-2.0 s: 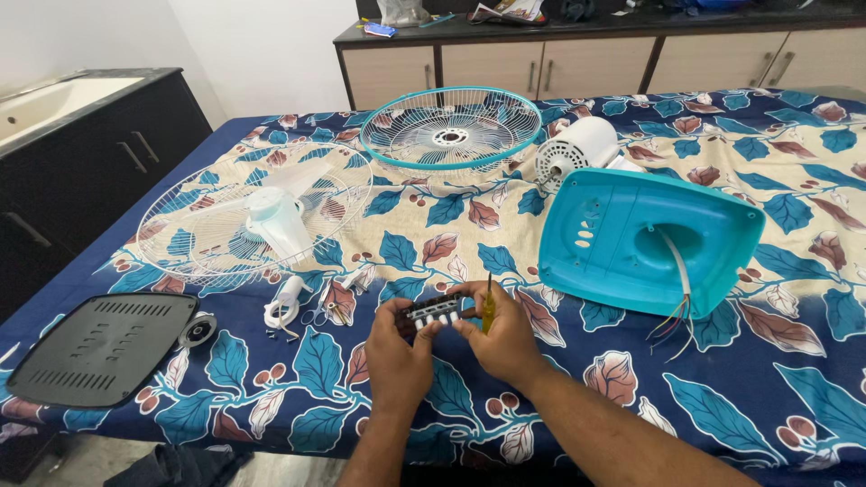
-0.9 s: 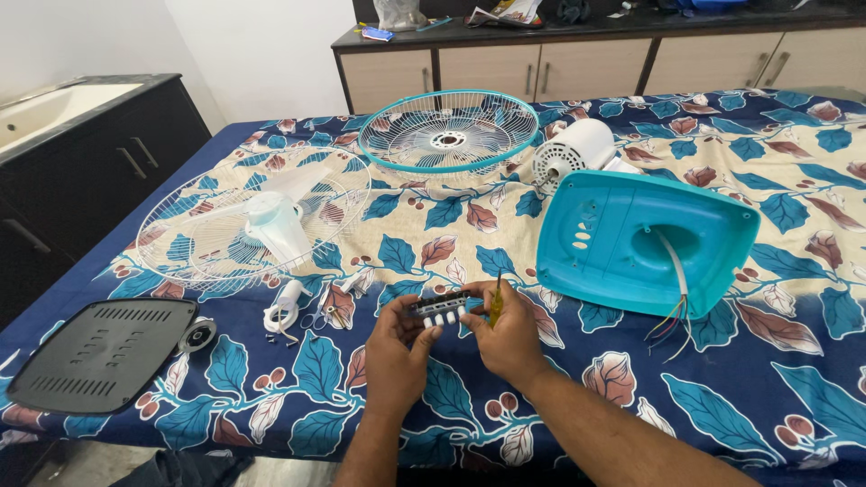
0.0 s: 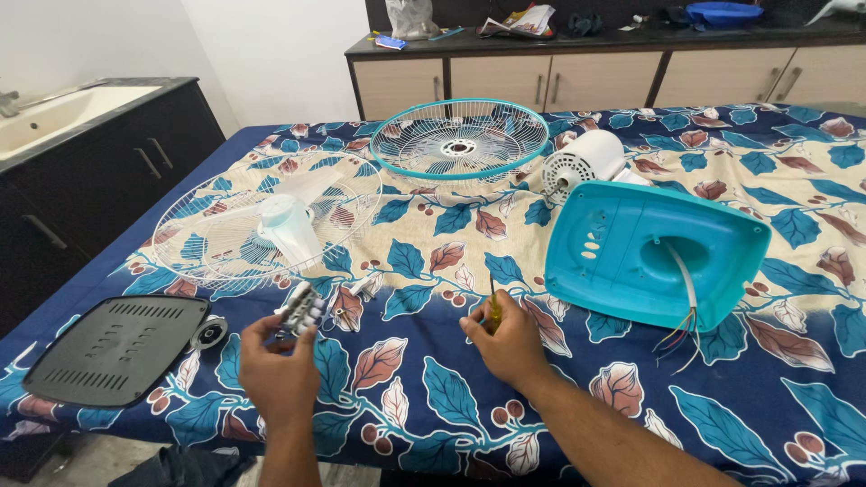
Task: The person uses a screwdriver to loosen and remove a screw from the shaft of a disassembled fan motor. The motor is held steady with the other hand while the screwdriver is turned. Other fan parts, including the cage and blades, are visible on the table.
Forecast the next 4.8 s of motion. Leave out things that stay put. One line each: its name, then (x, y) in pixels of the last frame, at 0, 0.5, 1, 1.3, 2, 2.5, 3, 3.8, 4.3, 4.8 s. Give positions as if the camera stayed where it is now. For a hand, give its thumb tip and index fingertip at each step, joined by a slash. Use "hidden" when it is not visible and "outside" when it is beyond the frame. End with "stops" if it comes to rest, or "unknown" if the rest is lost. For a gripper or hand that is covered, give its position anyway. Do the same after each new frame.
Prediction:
push-button switch block: (298, 310) (256, 328) (268, 321) stops
yellow screwdriver: (494, 306) (493, 306) (611, 283) (622, 309) (406, 283) hidden hidden hidden hidden (322, 352)
teal fan base: (656, 256) (656, 256) (656, 256) (656, 256) (648, 254) (712, 290) outside outside outside outside
left hand: (312, 330)/(279, 323) (272, 336)/(231, 334) (326, 300)/(295, 292) (537, 321)/(538, 315) (388, 303)/(357, 274) (390, 300)/(374, 293) (389, 302)/(374, 296) (393, 305)/(379, 298) (399, 299)/(386, 285) (488, 291)/(474, 267)
right hand: (463, 320)/(488, 323) (461, 315)/(489, 324) (555, 289)/(546, 290) (529, 330)/(519, 319) (690, 280)/(700, 273) (773, 280)/(756, 287) outside outside (803, 262)/(830, 253) (625, 264)/(651, 228)

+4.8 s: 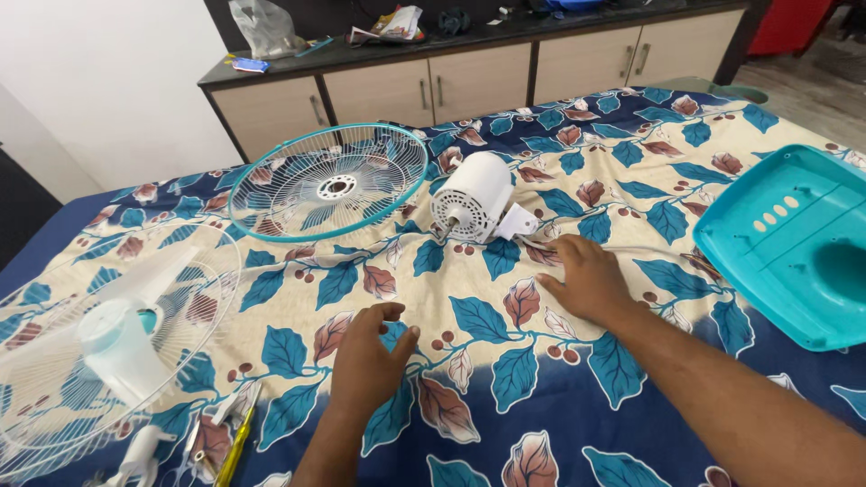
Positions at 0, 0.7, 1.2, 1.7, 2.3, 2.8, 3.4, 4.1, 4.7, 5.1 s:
yellow screwdriver: (238, 442) (238, 442) (238, 442) (238, 442) (238, 442) (255, 413) (269, 390) (487, 329) (486, 332) (453, 362)
white fan motor with cable: (472, 198) (394, 230) (383, 245) (388, 295) (405, 289) (433, 282) stops
left hand: (416, 331)/(399, 308) (370, 258)/(383, 282) (371, 278)/(382, 304) (388, 337)/(410, 356) (426, 331)/(436, 351) (338, 373)/(325, 370) (282, 392)/(276, 373) (492, 346)/(476, 333) (459, 337)/(450, 340) (450, 329)/(446, 335)
right hand: (540, 278)/(555, 241) (466, 322)/(485, 285) (487, 310)/(484, 278) (494, 298)/(501, 281) (505, 295)/(519, 276) (482, 340)/(495, 332) (470, 343)/(483, 338) (493, 317)/(479, 335) (501, 315)/(481, 322) (471, 342)/(455, 349)

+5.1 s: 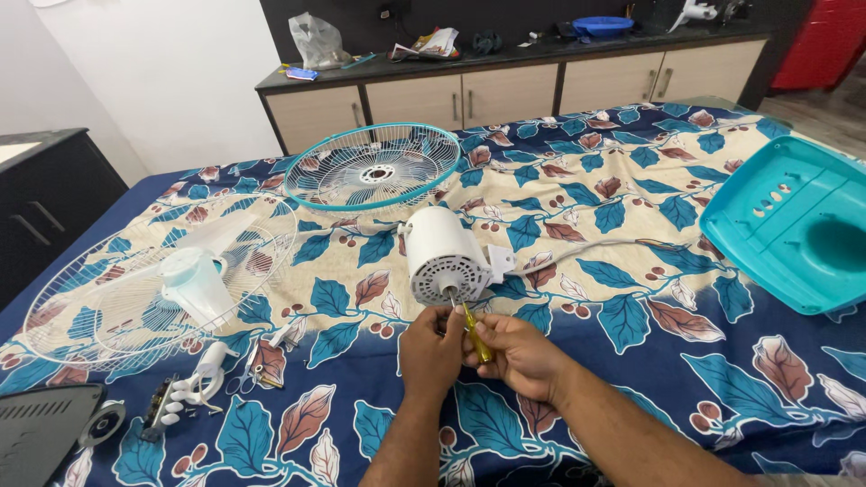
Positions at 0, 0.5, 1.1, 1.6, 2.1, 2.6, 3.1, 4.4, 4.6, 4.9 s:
yellow screwdriver: (475, 329) (480, 331) (479, 329) (472, 328) (472, 326) (467, 321) (474, 321) (480, 323) (480, 321) (487, 315)
left hand: (460, 308)/(456, 315) (463, 309)/(458, 316) (456, 305)/(464, 319) (444, 290)/(460, 317) (448, 293)/(461, 320) (452, 292)/(462, 323) (496, 356)/(450, 321) (500, 361)/(433, 290) stops
right hand: (480, 322)/(464, 329) (487, 321)/(464, 321) (489, 320)/(465, 325) (484, 328)/(461, 321) (477, 326)/(463, 328) (464, 324)/(460, 328) (472, 319)/(467, 319) (481, 322)/(477, 317) stops

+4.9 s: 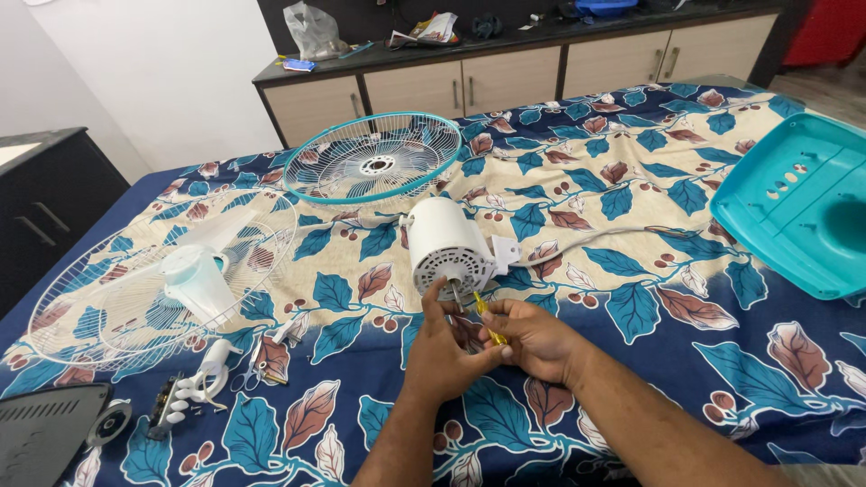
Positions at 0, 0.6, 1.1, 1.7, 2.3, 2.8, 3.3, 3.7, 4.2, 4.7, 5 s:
right hand: (486, 312)/(478, 313) (499, 304)/(488, 314) (502, 316)/(486, 310) (492, 312)/(484, 307) (502, 314)/(483, 310) (500, 314)/(487, 306) (494, 309)/(483, 304) (494, 310)/(483, 300) (503, 305)/(489, 309) (497, 312)/(483, 305) (508, 306)/(490, 306)

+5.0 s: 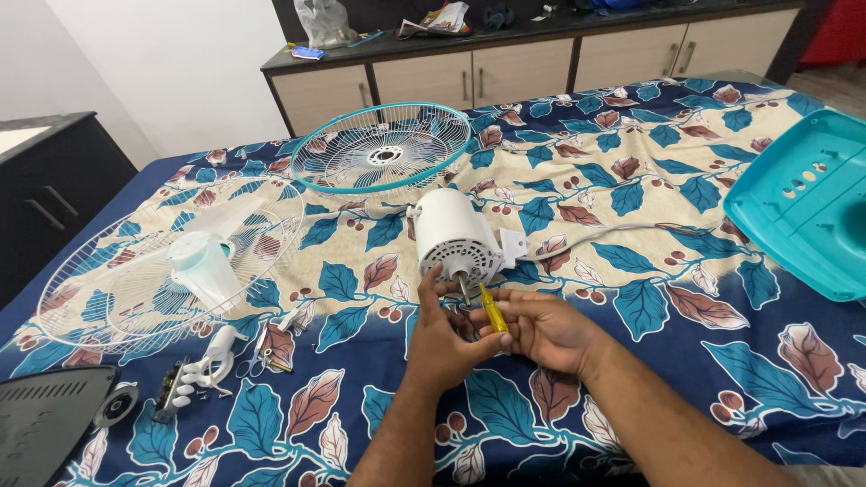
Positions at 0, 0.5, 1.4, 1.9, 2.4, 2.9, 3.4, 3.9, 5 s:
right hand: (512, 299)/(494, 299) (501, 309)/(486, 299) (499, 289)/(484, 298) (501, 299)/(485, 298) (500, 307)/(488, 298) (494, 299)/(487, 293) (504, 307)/(491, 303) (501, 300)/(497, 294) (491, 307)/(491, 293)

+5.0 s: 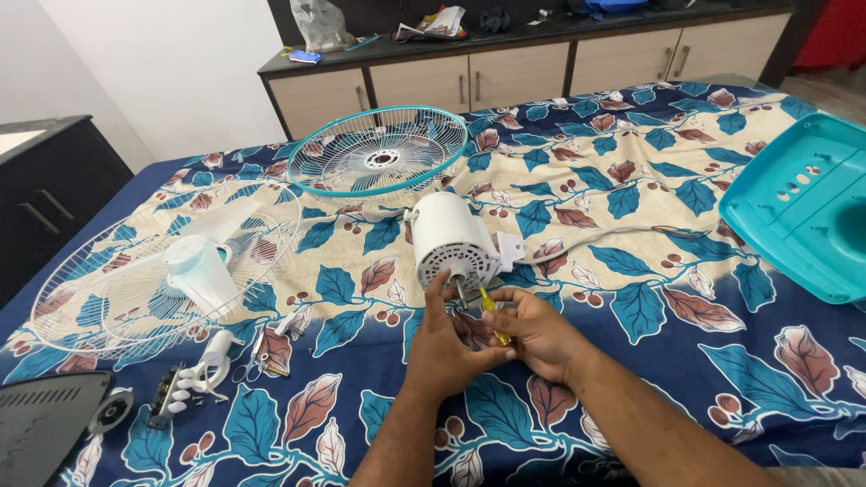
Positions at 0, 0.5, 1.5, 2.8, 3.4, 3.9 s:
yellow screwdriver: (491, 313) (514, 278) (506, 277) (519, 287) (497, 318) (496, 320)
left hand: (510, 354)/(442, 271) (447, 288)/(461, 289) (454, 286)/(472, 284) (466, 289)/(471, 295) (458, 288)/(476, 292) (458, 294)/(475, 299)
right hand: (490, 312)/(489, 298) (514, 286)/(508, 270) (508, 280)/(508, 276) (522, 297)/(517, 278) (505, 317)/(487, 329) (504, 316)/(486, 329)

